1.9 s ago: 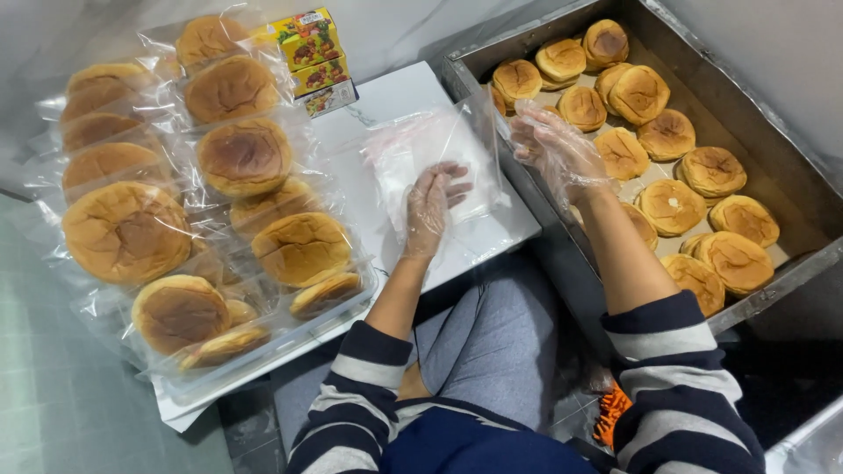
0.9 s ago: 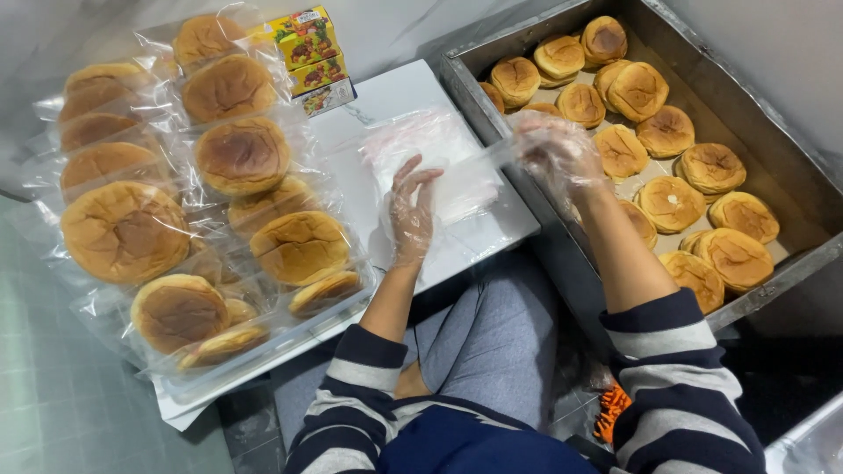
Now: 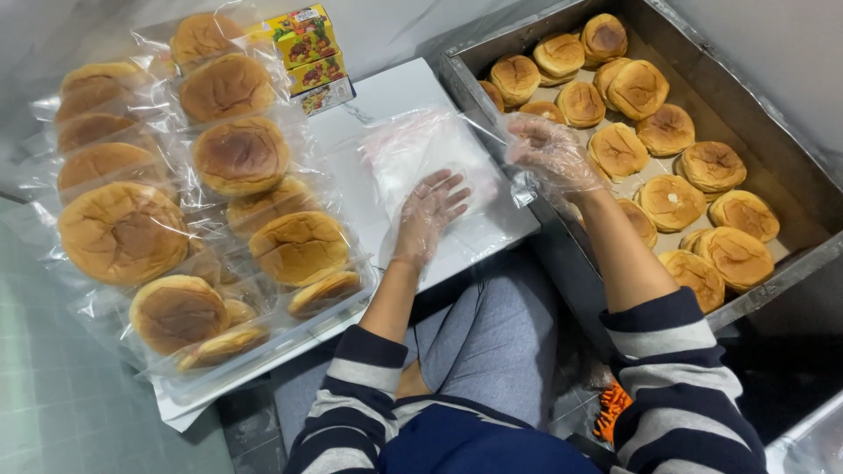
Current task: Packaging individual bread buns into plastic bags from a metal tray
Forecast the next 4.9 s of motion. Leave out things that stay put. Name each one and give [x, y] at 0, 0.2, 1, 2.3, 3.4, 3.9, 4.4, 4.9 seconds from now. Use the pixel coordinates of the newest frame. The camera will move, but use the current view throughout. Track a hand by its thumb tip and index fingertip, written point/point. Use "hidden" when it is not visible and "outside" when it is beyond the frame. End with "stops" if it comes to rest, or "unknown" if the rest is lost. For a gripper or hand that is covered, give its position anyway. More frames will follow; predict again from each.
clear plastic bag: [464, 182] [464, 182] [468, 191] [467, 189] [464, 200] [465, 194] [467, 187] [481, 191]
left hand: [444, 192]/[444, 171] [439, 190]/[443, 173] [435, 193]/[425, 170] [428, 189]/[432, 172] [407, 186]/[415, 169] [414, 185]/[428, 169] [411, 162]/[437, 147] [430, 150]/[466, 144]
right hand: [514, 163]/[515, 128] [519, 152]/[516, 136] [516, 165]/[517, 156] [506, 169]/[510, 137] [492, 180]/[494, 167] [558, 181]/[497, 153] [540, 169]/[505, 152] [537, 135]/[499, 149]

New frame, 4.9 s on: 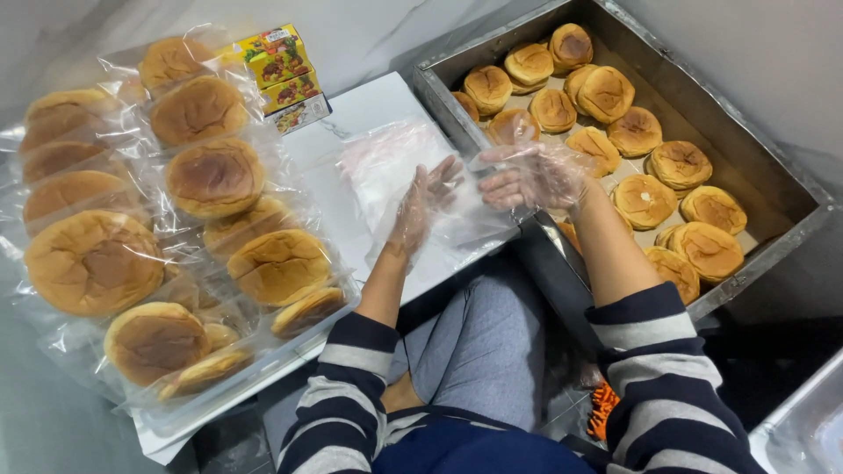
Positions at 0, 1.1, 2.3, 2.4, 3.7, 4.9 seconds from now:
clear plastic bag: [468, 200] [453, 206] [454, 204] [453, 205] [436, 190] [441, 191]
golden bread bun: [606, 93] [606, 93] [606, 93] [606, 93] [606, 93] [652, 120]
left hand: [414, 162]/[450, 154] [411, 167]/[445, 162] [400, 169]/[430, 151] [404, 170]/[426, 149] [395, 166]/[414, 160] [407, 169]/[421, 167]
right hand: [520, 142]/[483, 158] [493, 148]/[446, 167] [501, 147]/[436, 174] [500, 148]/[435, 177] [638, 96]/[642, 109] [621, 134]/[658, 118]

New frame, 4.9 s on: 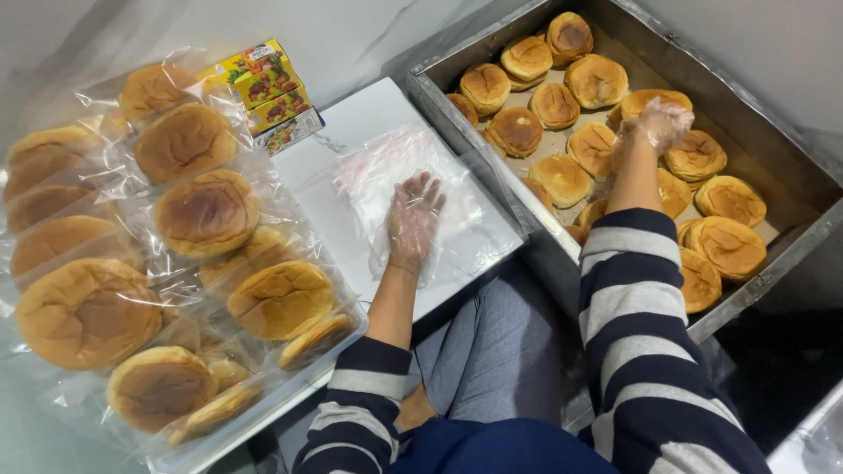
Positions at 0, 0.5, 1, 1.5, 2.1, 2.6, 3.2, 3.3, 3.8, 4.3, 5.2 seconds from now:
clear plastic bag: [435, 208] [442, 211] [437, 224] [439, 227] [438, 226] [435, 226] [436, 226] [437, 227] [441, 224] [456, 222] [467, 223]
golden bread bun: [655, 112] [624, 151] [613, 186] [613, 186] [613, 186] [609, 187] [599, 162] [593, 156] [540, 188] [503, 197] [469, 216]
left hand: [397, 187]/[412, 184] [397, 187]/[417, 180] [399, 195]/[414, 194] [398, 199]/[415, 197] [399, 198]/[414, 198] [390, 199]/[410, 193] [391, 199]/[410, 193] [391, 200]/[409, 193] [391, 199]/[410, 192] [401, 195]/[430, 182] [449, 215]/[459, 201]
right hand: [622, 127]/[661, 108] [656, 149]/[659, 146] [742, 134]/[665, 118] [740, 115]/[663, 115] [645, 130]/[666, 112] [575, 181]/[627, 158] [595, 152]/[617, 152] [615, 129]/[617, 140] [544, 173]/[544, 160] [507, 194]/[505, 181] [652, 133]/[672, 137]

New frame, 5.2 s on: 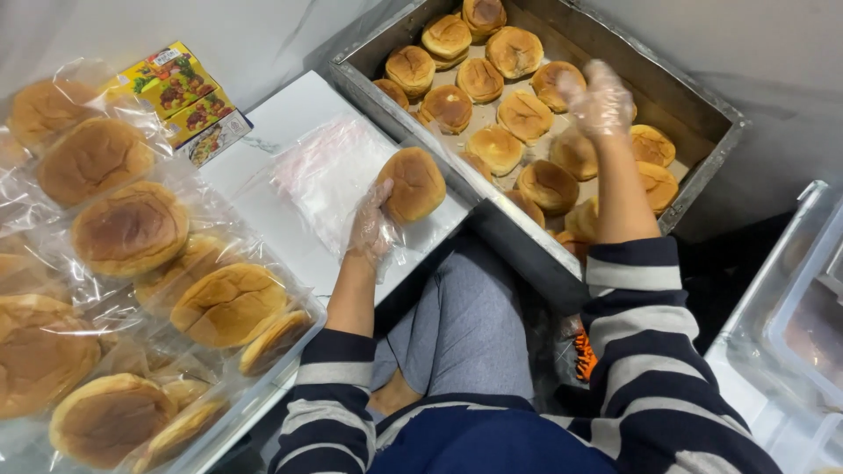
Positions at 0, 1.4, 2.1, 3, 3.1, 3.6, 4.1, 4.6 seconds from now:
clear plastic bag: [408, 191] [398, 187] [402, 183] [405, 180] [404, 180] [397, 171] [391, 175] [389, 180]
golden bread bun: [410, 184] [397, 178] [397, 178] [405, 184] [405, 185] [398, 180] [389, 185] [389, 190]
left hand: [388, 185]/[398, 171] [375, 169]/[377, 173] [377, 170]/[378, 171] [373, 175]/[369, 170] [369, 175]/[366, 172] [350, 166]/[353, 158] [339, 172]/[343, 174] [342, 177]/[346, 180]
right hand: [564, 78]/[584, 80] [461, 98]/[449, 105] [463, 133]/[454, 133] [447, 144]/[440, 139] [449, 140]/[442, 134] [439, 141]/[437, 143] [426, 146]/[433, 144] [429, 145]/[436, 133]

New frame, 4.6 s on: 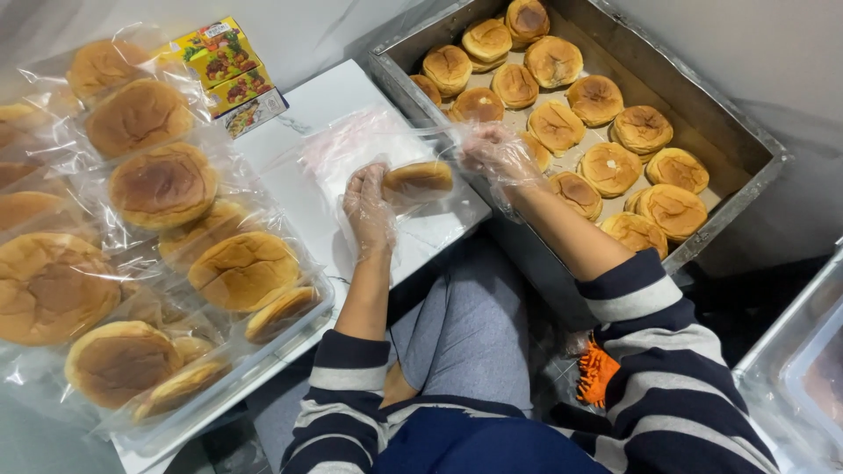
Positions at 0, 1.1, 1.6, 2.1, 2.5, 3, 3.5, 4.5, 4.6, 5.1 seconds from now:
clear plastic bag: [419, 171] [408, 174] [408, 184] [401, 184] [391, 182] [395, 189] [410, 201] [291, 267] [175, 321] [51, 376]
golden bread bun: [418, 182] [407, 182] [408, 188] [400, 185] [390, 184] [394, 190] [411, 202] [292, 269] [169, 325] [53, 379]
left hand: [375, 164]/[378, 167] [361, 163]/[365, 172] [361, 167]/[365, 158] [358, 164]/[361, 168] [343, 170]/[345, 170] [335, 166]/[343, 177] [358, 173]/[357, 174] [291, 346]/[276, 284] [132, 403]/[107, 341] [54, 409]/[35, 382]
right hand: [462, 142]/[470, 132] [457, 150]/[452, 133] [457, 155]/[457, 153] [459, 149]/[447, 155] [485, 107]/[504, 75] [488, 155]/[466, 143] [445, 154]/[438, 150] [479, 123]/[449, 149] [476, 125]/[447, 150] [464, 137]/[444, 157]

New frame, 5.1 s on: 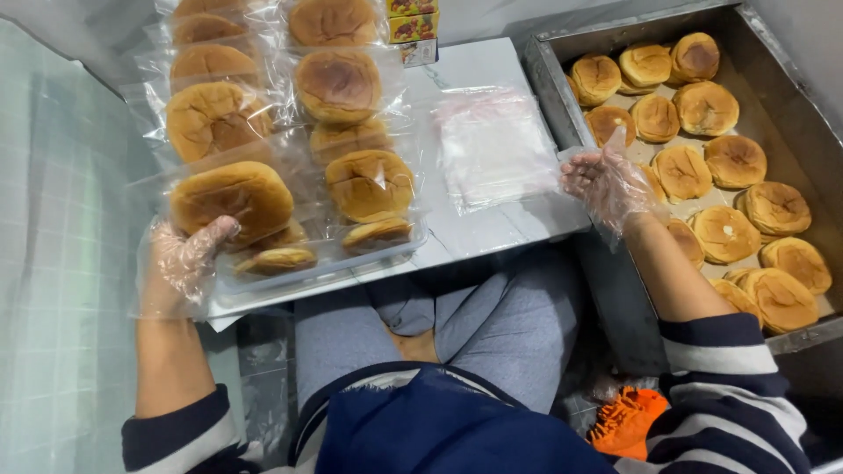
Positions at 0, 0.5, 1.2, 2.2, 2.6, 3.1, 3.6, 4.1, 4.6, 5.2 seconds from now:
clear plastic bag: [232, 201] [246, 217] [247, 213] [256, 216] [248, 217] [243, 218] [257, 210] [268, 208] [233, 219] [231, 225]
golden bread bun: [232, 204] [246, 221] [247, 219] [255, 231] [250, 230] [244, 231] [261, 219] [270, 219] [234, 229] [231, 228]
left hand: [226, 226]/[220, 201] [224, 259]/[221, 224] [181, 208]/[176, 196] [172, 190]/[174, 193] [175, 197]/[163, 190] [167, 196]/[139, 195] [178, 223]/[140, 203] [219, 168]/[193, 159] [162, 218]/[150, 184] [154, 216]/[144, 208]
right hand: [610, 147]/[581, 160] [605, 149]/[578, 162] [598, 158]/[575, 164] [341, 170]/[357, 144] [309, 171]/[323, 161] [289, 175]/[305, 155] [316, 177]/[295, 154] [313, 179]/[294, 162] [299, 198]/[281, 163] [298, 178]/[304, 182]

